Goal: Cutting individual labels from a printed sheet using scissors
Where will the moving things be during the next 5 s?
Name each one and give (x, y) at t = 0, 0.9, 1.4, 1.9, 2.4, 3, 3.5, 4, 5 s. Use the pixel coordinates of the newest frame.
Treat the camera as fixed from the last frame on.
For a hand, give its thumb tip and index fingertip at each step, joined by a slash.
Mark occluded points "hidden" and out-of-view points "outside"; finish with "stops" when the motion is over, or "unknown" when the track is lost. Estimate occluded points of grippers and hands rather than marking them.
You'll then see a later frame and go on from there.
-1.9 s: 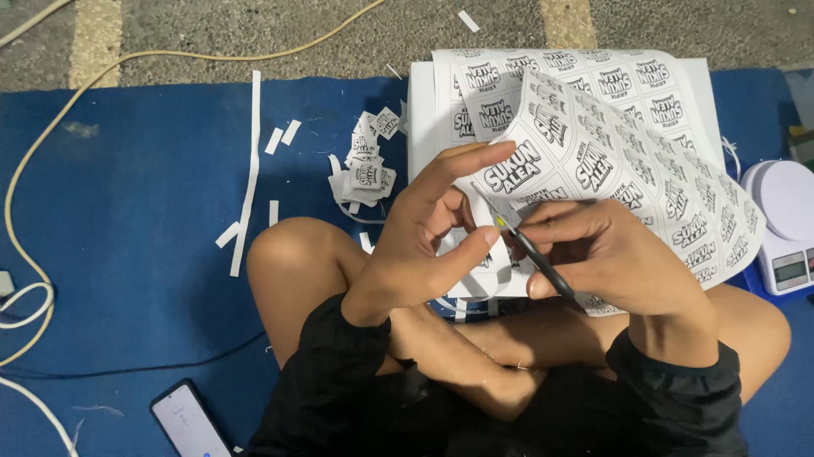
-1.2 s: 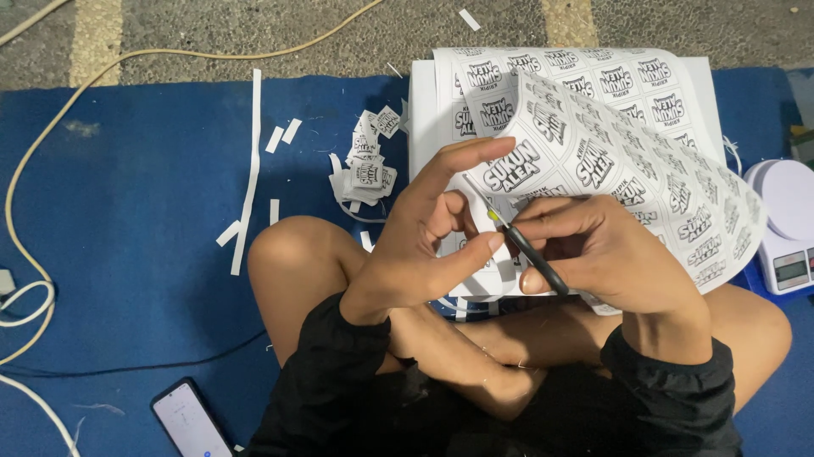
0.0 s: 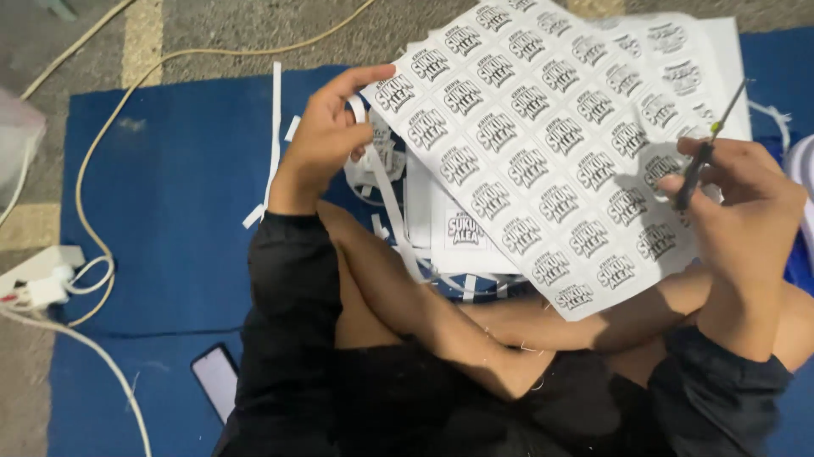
black-handled scissors: (702, 155) hidden hidden hidden (733, 150) (804, 217) (583, 254) (564, 208) (468, 297)
printed label sheet: (541, 146) hidden hidden hidden (599, 150) (608, 168) (614, 186) (547, 165) (511, 136)
tapered white paper strip: (388, 203) (346, 186) stops
left hand: (364, 130)/(391, 70) (484, 315)/(479, 307) (498, 295)/(488, 290) (526, 283)/(512, 280) (605, 312)/(607, 291) (500, 251)/(504, 234) (442, 151)/(439, 137) (443, 255)/(448, 216) (447, 239)/(456, 180)

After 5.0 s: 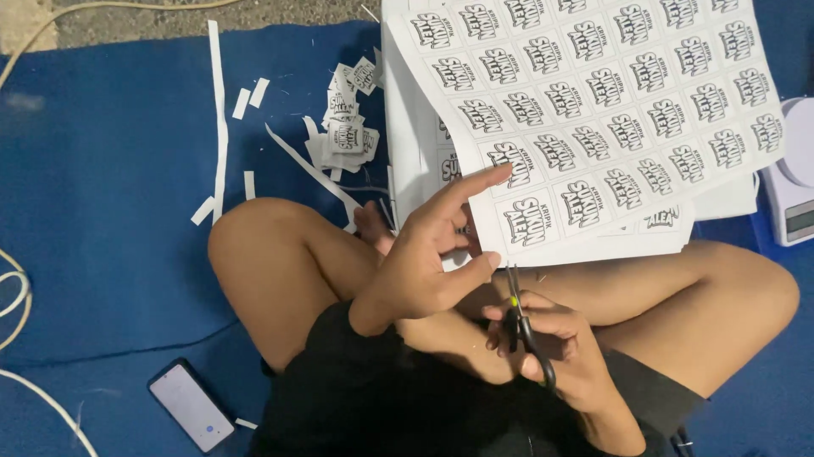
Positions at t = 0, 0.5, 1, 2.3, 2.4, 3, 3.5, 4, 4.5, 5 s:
black-handled scissors: (520, 320) (520, 316) (523, 320) (524, 319) (523, 318) (525, 310) (527, 306) (528, 305) (534, 301) (537, 308)
printed label sheet: (591, 108) (585, 111) (589, 112) (595, 117) (597, 118) (595, 120) (600, 126) (600, 128) (603, 131) (590, 130)
left hand: (497, 251)/(505, 171) (501, 260)/(507, 168) (504, 264)/(510, 173) (506, 261)/(519, 177) (507, 263)/(519, 178) (508, 265)/(519, 179) (508, 270)/(522, 180) (508, 274)/(524, 185) (512, 282)/(531, 191) (503, 257)/(517, 189)
right hand: (523, 363)/(484, 318) (519, 358)/(488, 315) (522, 361)/(492, 313) (524, 358)/(493, 317) (525, 359)/(493, 315) (529, 352)/(493, 308) (529, 345)/(498, 307) (531, 343)/(499, 311) (535, 338)/(512, 327) (534, 352)/(504, 312)

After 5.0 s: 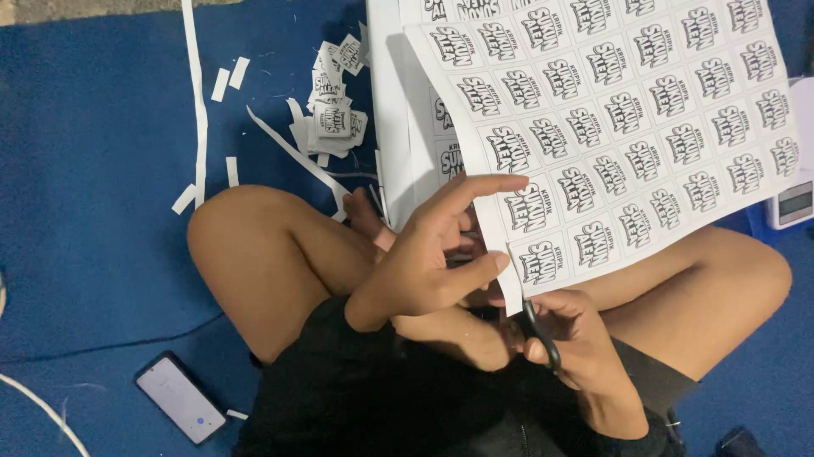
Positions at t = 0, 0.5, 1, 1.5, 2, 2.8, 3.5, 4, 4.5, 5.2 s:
printed label sheet: (608, 133) (626, 149) (627, 156) (631, 167) (627, 183) (625, 172) (629, 190) (627, 189) (629, 202) (625, 205)
white paper margin strip: (511, 292) (515, 308) (514, 313) (514, 308) (510, 311) (506, 309) (508, 293) (510, 303) (512, 309) (505, 302)
left hand: (504, 257)/(524, 187) (511, 277)/(538, 189) (511, 281)/(540, 194) (514, 295)/(545, 201) (510, 258)/(534, 200) (516, 275)/(537, 189) (516, 302)/(534, 189) (508, 261)/(528, 177) (510, 271)/(534, 182) (498, 222)/(519, 208)
right hand: (523, 353)/(493, 309) (530, 358)/(498, 306) (528, 346)/(507, 277) (530, 337)/(520, 269) (519, 343)/(514, 273) (521, 333)/(523, 255) (521, 331)/(531, 293) (525, 349)/(545, 360) (523, 331)/(533, 264) (521, 340)/(530, 265)

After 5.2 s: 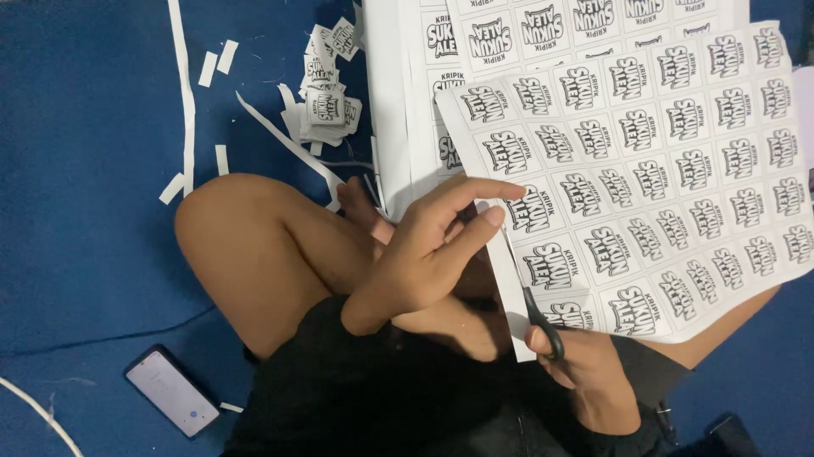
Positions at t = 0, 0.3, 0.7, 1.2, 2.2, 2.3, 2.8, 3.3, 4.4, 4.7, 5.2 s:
black-handled scissors: (530, 300) (520, 374) (563, 314) (532, 313) (537, 310) (538, 308) (537, 309) (538, 314) (538, 313) (538, 311) (535, 307)
printed label sheet: (633, 184) (623, 164) (652, 164) (646, 162) (646, 160) (649, 161) stops
white paper margin strip: (511, 294) (490, 290) (515, 291) (499, 267) (512, 285) (512, 285) (513, 284) (514, 287) (516, 285) (517, 281) (517, 275)
left hand: (498, 212)/(520, 194) (488, 211)/(505, 169) (517, 251)/(526, 182) (504, 243)/(525, 187) (512, 270)/(537, 195) (513, 272)/(538, 196) (517, 277)/(539, 202) (517, 281)/(542, 205) (515, 283)/(544, 207) (515, 282)/(542, 206) (519, 287)/(545, 189)
right hand: (531, 328)/(535, 249) (526, 416)/(519, 380) (570, 367)/(533, 326) (544, 353)/(506, 329) (554, 357)/(501, 319) (554, 356)/(502, 321) (554, 358)/(502, 327) (556, 361)/(500, 325) (553, 362)/(507, 338) (553, 361)/(506, 331) (544, 348)/(507, 330)

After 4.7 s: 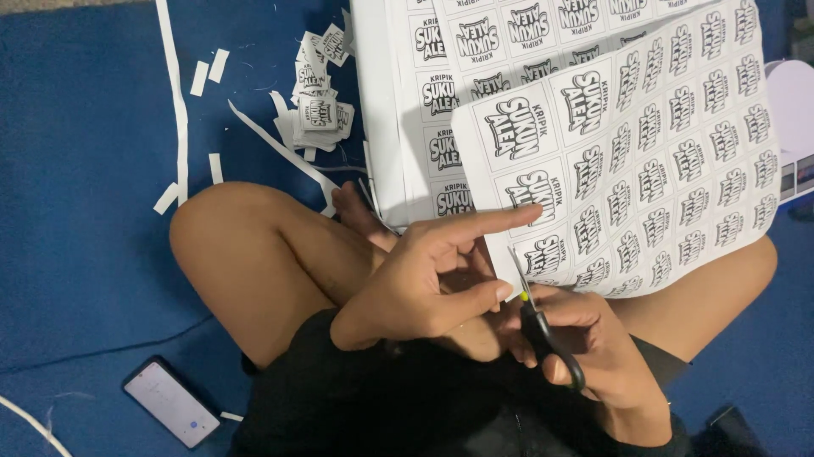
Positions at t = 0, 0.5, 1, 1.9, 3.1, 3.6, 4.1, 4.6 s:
black-handled scissors: (533, 316) (530, 312) (528, 317) (526, 310) (528, 309) (526, 301) stops
white paper margin strip: (510, 287) (510, 282) (509, 292) (506, 301) (507, 309) (507, 317) (505, 315) (501, 314)
left hand: (508, 288)/(532, 211) (513, 294)/(534, 194) (503, 263)/(522, 191) (505, 268)/(519, 177) (498, 266)/(517, 174) (502, 280)/(526, 184) (489, 251)/(506, 172) (492, 269)/(514, 177)
right hand: (550, 367)/(502, 337) (541, 354)/(504, 335) (541, 363)/(498, 331) (531, 355)/(510, 344) (532, 353)/(514, 342) stops

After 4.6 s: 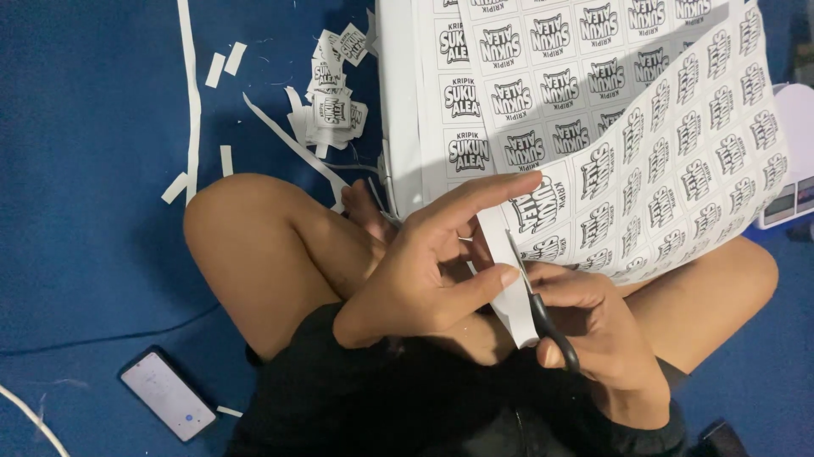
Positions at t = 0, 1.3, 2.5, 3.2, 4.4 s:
black-handled scissors: (537, 303) (534, 302) (528, 294) outside outside
printed label sheet: (659, 184) (668, 181) (660, 173) (674, 144) (637, 113)
white paper margin strip: (519, 314) (517, 312) (519, 322) (502, 169) hidden
left hand: (511, 269)/(537, 179) (509, 266)/(534, 196) (509, 283)/(540, 205) (501, 111)/outside (494, 293)/(494, 301)
right hand: (543, 350)/(516, 327) (538, 350)/(506, 320) (530, 336)/(513, 331) (751, 284)/(747, 269) outside/(802, 146)

